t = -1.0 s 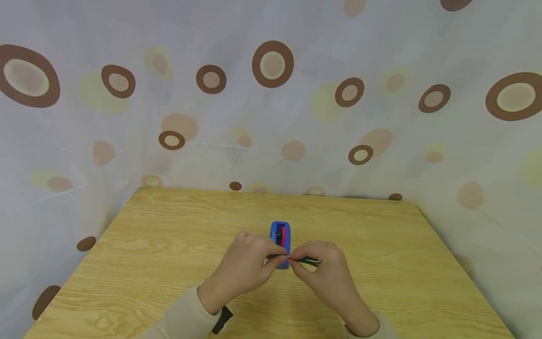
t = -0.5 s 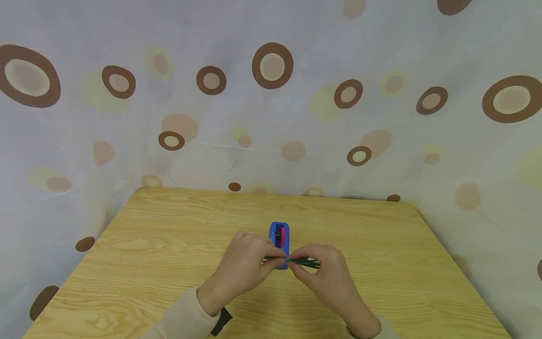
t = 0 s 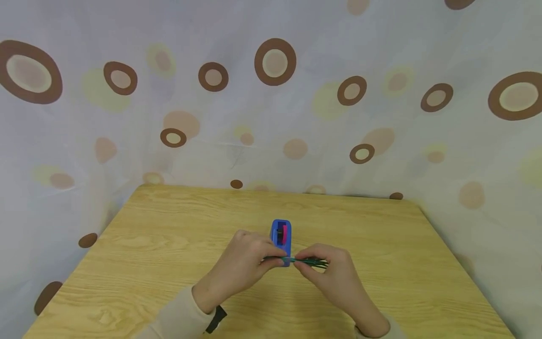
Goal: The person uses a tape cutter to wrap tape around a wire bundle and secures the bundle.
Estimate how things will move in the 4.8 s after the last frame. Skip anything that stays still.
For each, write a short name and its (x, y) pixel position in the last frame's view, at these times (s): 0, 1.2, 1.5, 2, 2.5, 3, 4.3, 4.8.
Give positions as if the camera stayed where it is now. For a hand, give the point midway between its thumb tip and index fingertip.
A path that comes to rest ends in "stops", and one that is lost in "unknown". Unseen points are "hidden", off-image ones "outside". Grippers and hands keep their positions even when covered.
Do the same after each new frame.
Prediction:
green wire bundle: (290, 260) (288, 264) (285, 269) (280, 280) (277, 296) (275, 307) (275, 335) (274, 336)
left hand: (291, 258) (282, 262) (277, 267) (270, 275) (264, 289) (262, 303) (257, 327) (255, 328)
right hand: (299, 259) (309, 264) (310, 268) (306, 280) (301, 297) (300, 306) (301, 328) (301, 332)

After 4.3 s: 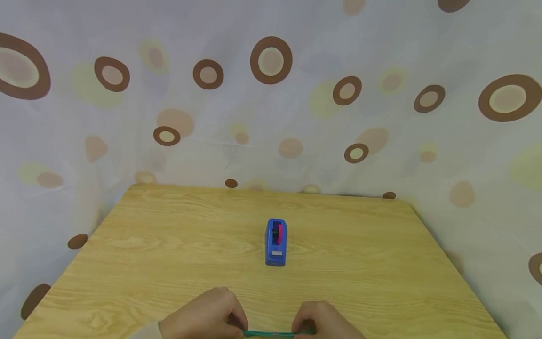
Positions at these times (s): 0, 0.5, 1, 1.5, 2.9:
left hand: (253, 327) (251, 328) (249, 329) (249, 323) (259, 258)
right hand: (297, 327) (296, 331) (296, 332) (300, 324) (305, 266)

